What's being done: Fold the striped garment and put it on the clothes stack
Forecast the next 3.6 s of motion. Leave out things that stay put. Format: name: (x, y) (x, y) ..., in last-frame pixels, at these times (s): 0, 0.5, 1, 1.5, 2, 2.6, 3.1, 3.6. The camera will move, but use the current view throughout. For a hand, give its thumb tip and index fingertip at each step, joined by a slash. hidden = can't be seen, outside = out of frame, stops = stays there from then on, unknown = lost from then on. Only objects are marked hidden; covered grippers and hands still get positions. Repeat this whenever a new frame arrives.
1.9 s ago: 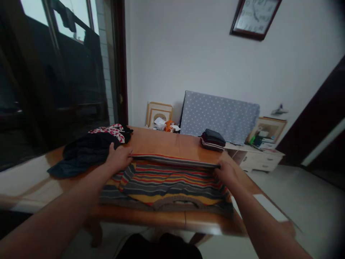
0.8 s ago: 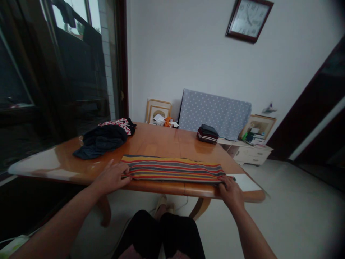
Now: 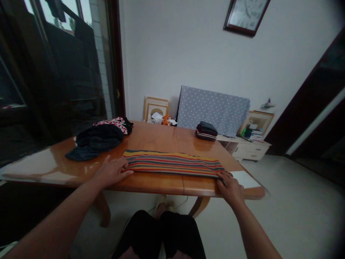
left hand: (131, 171)/(126, 170) (147, 155)/(148, 153) (150, 160)/(146, 152) unknown
right hand: (220, 181)/(219, 174) (211, 160)/(208, 159) (176, 159)/(178, 154) (172, 158)/(177, 152) (184, 160)/(187, 155) (203, 163)/(207, 159) (204, 167)/(206, 163) (203, 165)/(207, 161)

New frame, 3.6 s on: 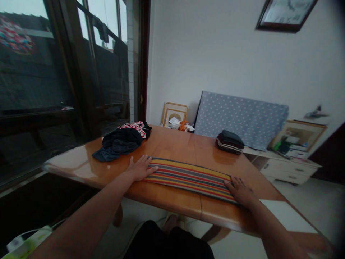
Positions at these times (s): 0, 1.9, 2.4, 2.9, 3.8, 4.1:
left hand: (155, 167)/(151, 158) (144, 160)/(141, 163) (155, 159)/(153, 161) (163, 161)/(163, 158) (175, 170)/(175, 166) (174, 164)/(169, 163)

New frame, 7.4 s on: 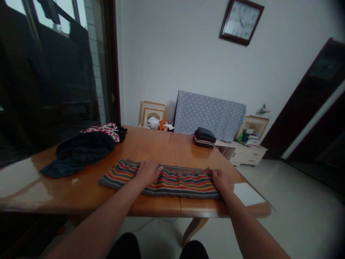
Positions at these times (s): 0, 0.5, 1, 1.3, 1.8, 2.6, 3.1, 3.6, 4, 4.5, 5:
left hand: (162, 168)/(160, 165) (170, 170)/(170, 170) (170, 172)/(168, 170) (170, 167)/(170, 165) (175, 170)/(177, 169) (182, 180)/(180, 169) (183, 182)/(180, 169) (182, 182)/(180, 169) (181, 181)/(178, 169) (149, 173)/(145, 164) (141, 176)/(136, 165)
right hand: (214, 171)/(216, 176) (215, 171)/(215, 174) (215, 171)/(215, 174) (216, 171)/(216, 174) (216, 171)/(216, 175) (216, 172)/(218, 177) (199, 171)/(200, 169) (197, 176)/(203, 168) (197, 177)/(203, 169) (200, 181)/(201, 173) (203, 185)/(199, 178)

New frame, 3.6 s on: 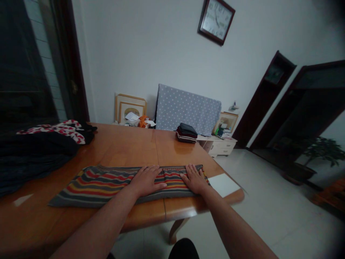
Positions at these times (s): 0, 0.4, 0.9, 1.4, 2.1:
left hand: (166, 185)/(163, 170) (165, 183)/(161, 171) (125, 181)/(121, 170) (115, 186)/(108, 172) (140, 190)/(134, 175)
right hand: (181, 175)/(187, 166) (181, 176)/(186, 166) (184, 179)/(185, 171) (188, 183)/(183, 176) (185, 180)/(185, 172)

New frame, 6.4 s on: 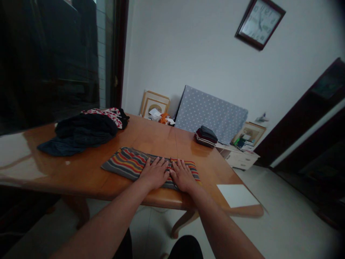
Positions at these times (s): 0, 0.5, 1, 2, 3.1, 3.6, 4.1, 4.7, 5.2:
multicolored striped garment: (153, 169) (153, 169) (153, 169) (160, 171) (177, 173) (177, 173) (172, 173) stops
left hand: (170, 172)/(169, 163) (162, 165)/(160, 156) (144, 165)/(142, 156) (127, 157)/(124, 156) (174, 168)/(173, 172) (168, 158)/(170, 158) (172, 168)/(168, 159) (174, 173)/(170, 159) (176, 173)/(169, 160)

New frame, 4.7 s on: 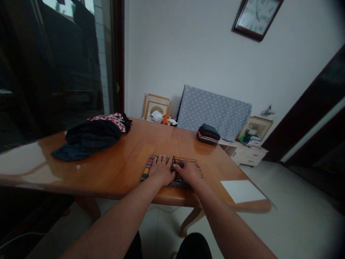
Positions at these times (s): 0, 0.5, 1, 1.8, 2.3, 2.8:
left hand: (176, 171)/(172, 159) (178, 172)/(171, 159) (181, 175)/(173, 159) (180, 175)/(173, 159) (168, 157)/(171, 152) (177, 173)/(178, 165)
right hand: (177, 165)/(183, 166) (188, 164)/(187, 165) (192, 163)/(192, 165) (179, 169)/(180, 162) (179, 169)/(179, 161) (183, 165)/(182, 159)

